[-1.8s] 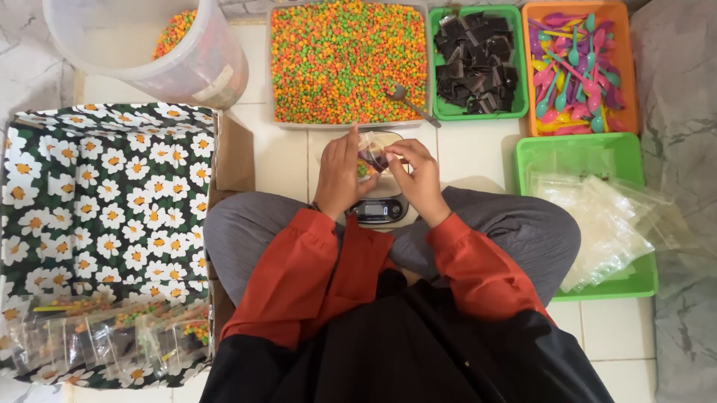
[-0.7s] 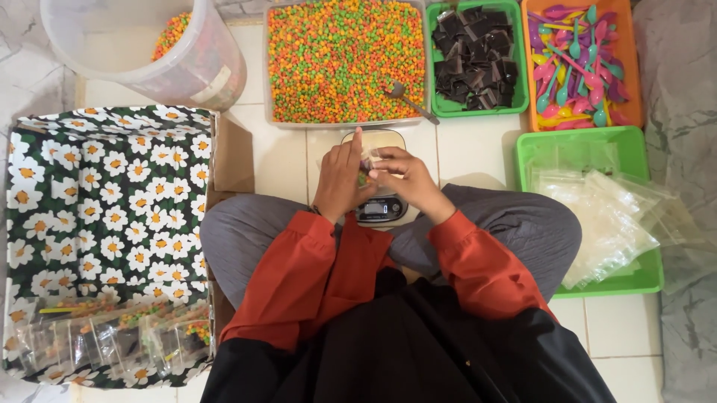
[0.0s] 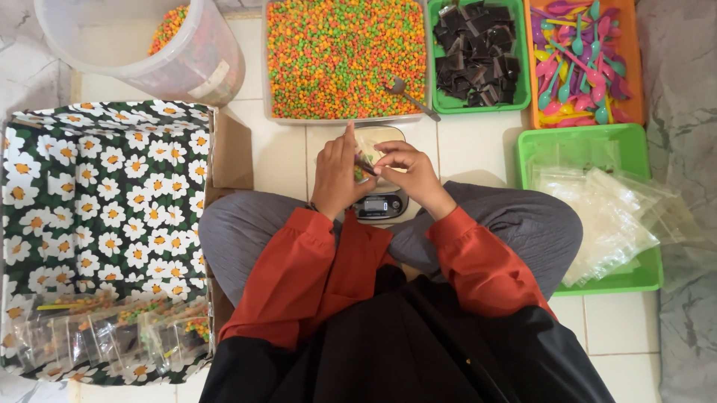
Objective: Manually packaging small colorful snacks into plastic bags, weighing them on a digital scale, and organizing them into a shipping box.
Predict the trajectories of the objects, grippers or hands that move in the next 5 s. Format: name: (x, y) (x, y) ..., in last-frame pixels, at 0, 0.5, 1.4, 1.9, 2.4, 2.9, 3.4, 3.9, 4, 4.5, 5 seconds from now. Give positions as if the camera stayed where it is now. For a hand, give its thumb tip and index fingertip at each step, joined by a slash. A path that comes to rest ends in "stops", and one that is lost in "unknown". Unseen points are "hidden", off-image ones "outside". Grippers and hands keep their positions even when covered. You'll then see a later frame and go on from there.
clear snack bag with dark sachet and purple spoon: (364, 166) (365, 167) (363, 185) stops
left hand: (375, 178)/(351, 123) (379, 180)/(364, 146) (372, 165)/(369, 161) stops
right hand: (377, 172)/(376, 166) (380, 168)/(379, 165) (377, 167)/(382, 160) (376, 167)/(383, 151) stops

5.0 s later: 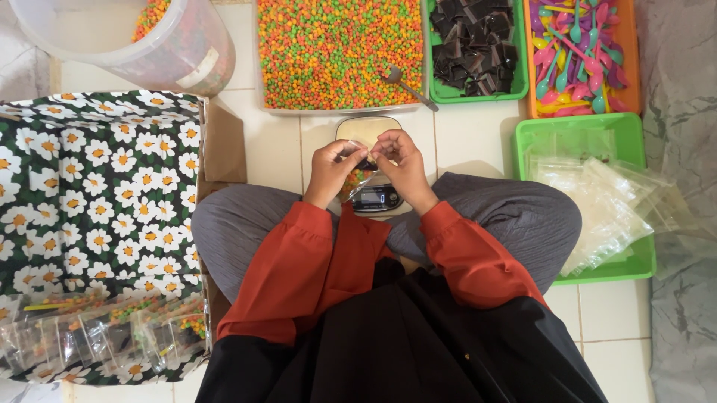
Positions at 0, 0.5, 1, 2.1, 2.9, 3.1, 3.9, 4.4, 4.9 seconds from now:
clear snack bag with dark sachet and purple spoon: (356, 177) (357, 177) (358, 177) (110, 226) (147, 323) (139, 320) (17, 288) (21, 282) (25, 290)
left hand: (369, 153)/(365, 150) (368, 154)/(364, 151) (370, 155)/(368, 154) (77, 243)/(77, 239) (164, 318)/(112, 335) (156, 313)/(114, 319) (2, 280)/outside outside (39, 262)/(17, 259)
right hand: (372, 156)/(378, 138) (372, 156)/(378, 139) (373, 158)/(381, 137) (395, 135)/(400, 136) (381, 133)/(380, 133) (381, 132)/(379, 131) (397, 120)/(393, 122) (398, 121)/(394, 121) (396, 128)/(393, 126)

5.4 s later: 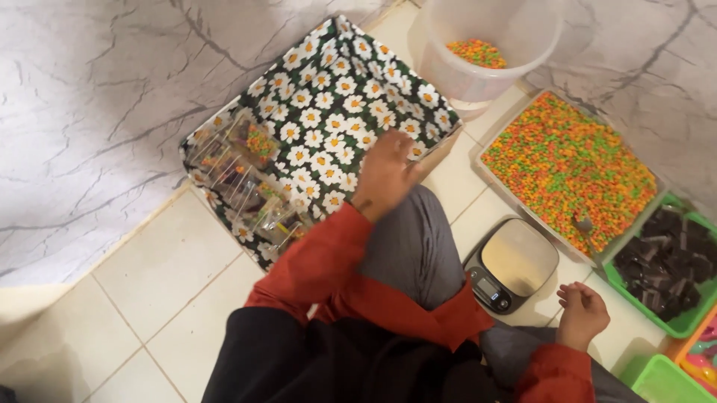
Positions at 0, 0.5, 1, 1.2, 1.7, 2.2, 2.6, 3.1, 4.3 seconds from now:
clear plastic bag: hidden hidden hidden hidden hidden (665, 346) (600, 292) (548, 274) (535, 290)
left hand: (416, 163)/(411, 143) (470, 217)/(482, 201) (463, 224)/(465, 210) (467, 218)/(469, 205) (470, 222)/(464, 205) (500, 251)/(499, 234) (518, 297)/(532, 272) (529, 276)/(527, 277) (543, 309)/(561, 295)
right hand: (574, 288)/(577, 284) outside outside outside outside (684, 370)/(697, 363) (617, 312)/(637, 316) (565, 302)/(594, 293) (535, 301)/(537, 295)

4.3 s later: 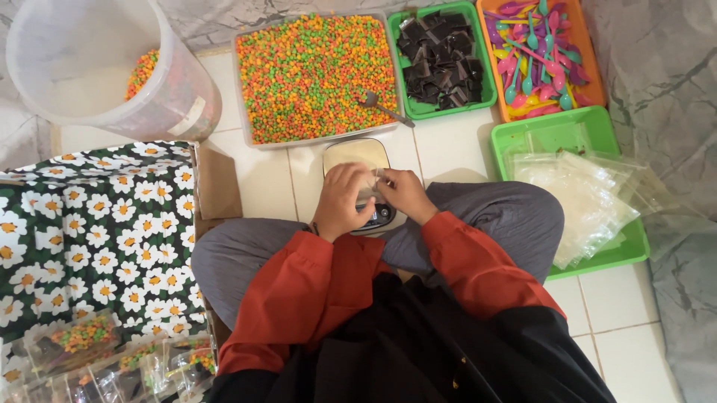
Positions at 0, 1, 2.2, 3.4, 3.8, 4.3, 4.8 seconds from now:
clear plastic bag: (365, 188) (350, 177) (349, 170) (348, 171) (350, 182) (375, 179) (371, 167)
small teal plastic spoon: hidden hidden hidden (342, 170) (346, 180) (375, 181) (373, 168)
left hand: (375, 199)/(373, 179) (364, 189)/(345, 153) (362, 181)/(344, 144) (369, 182)/(340, 141) (371, 189)/(344, 141) (362, 196)/(356, 153) (355, 174)/(342, 158)
right hand: (380, 189)/(377, 183) (450, 130)/(451, 118) (534, 87)/(529, 94) (383, 158)/(383, 145) (405, 163)/(406, 146) (401, 170)/(396, 160) (415, 160)/(409, 152)

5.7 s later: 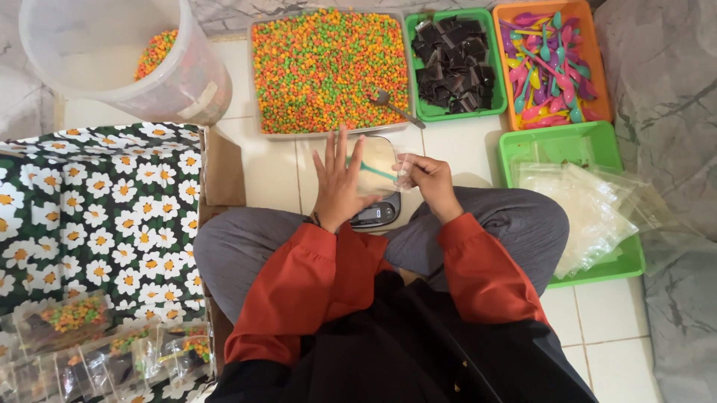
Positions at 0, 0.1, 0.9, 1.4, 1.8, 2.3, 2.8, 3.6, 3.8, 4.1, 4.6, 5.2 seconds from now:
clear plastic bag: (379, 171) (377, 175) (327, 111) (325, 108) (317, 110) (333, 100) (331, 75) (330, 108) (331, 109) (341, 100) (340, 79) (329, 108)
small teal plastic spoon: (375, 171) (374, 176) (335, 109) (333, 109) (333, 100) (332, 87) (332, 72) hidden hidden hidden (338, 79) hidden
metal spoon: (395, 109) (395, 109) (402, 94) (391, 94) (399, 78) (376, 83) (413, 49) (399, 75) (393, 76) (380, 62) (401, 78) (397, 71)
left hand: (379, 197)/(363, 137) (377, 188)/(366, 131) (353, 115)/(332, 74) (352, 118)/(333, 79) (345, 119)/(333, 80) (367, 108)/(345, 70) (355, 80)/(308, 50) (358, 117)/(343, 77) (362, 115)/(344, 78) (370, 97)/(342, 67) (364, 82)/(326, 51) (358, 117)/(340, 78)
right hand: (405, 165)/(401, 153) (403, 166)/(396, 154) (418, 108)/(417, 107) (419, 96)/(412, 101) (448, 73)/(435, 81) (403, 91)/(397, 87) (461, 66)/(452, 62) (446, 80)/(436, 83) (439, 80)/(428, 82) (413, 81)/(407, 75) (425, 91)/(419, 90) (442, 82)/(431, 83)

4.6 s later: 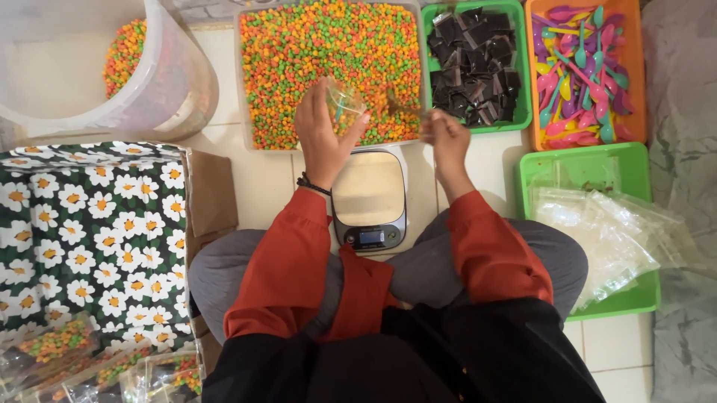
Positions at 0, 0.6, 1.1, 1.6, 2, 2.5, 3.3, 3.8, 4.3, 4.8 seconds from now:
clear plastic bag: (342, 112) (329, 128) (339, 125) (339, 109) (339, 109) (335, 124) (343, 120) (354, 172) (378, 194) (381, 192)
metal spoon: (412, 111) (409, 106) (388, 110) (431, 96) (411, 122) (399, 111) (411, 118) (399, 144) stops
left hand: (370, 117)/(327, 78) (360, 138)/(342, 96) (371, 124)/(338, 88) (332, 107)/(320, 66) (351, 116)/(328, 77) (361, 132)/(340, 94) (345, 137)/(329, 84) (376, 194)/(351, 141) (396, 215)/(367, 170) (390, 215)/(369, 173)
right hand: (437, 114)/(431, 110) (458, 108)/(446, 106) (427, 118)/(420, 108) (471, 109)/(463, 103) (442, 124)/(433, 124) (446, 113)/(435, 112) (443, 130)/(438, 121) (425, 157)/(442, 152) (399, 188)/(394, 175) (411, 191)/(405, 180)

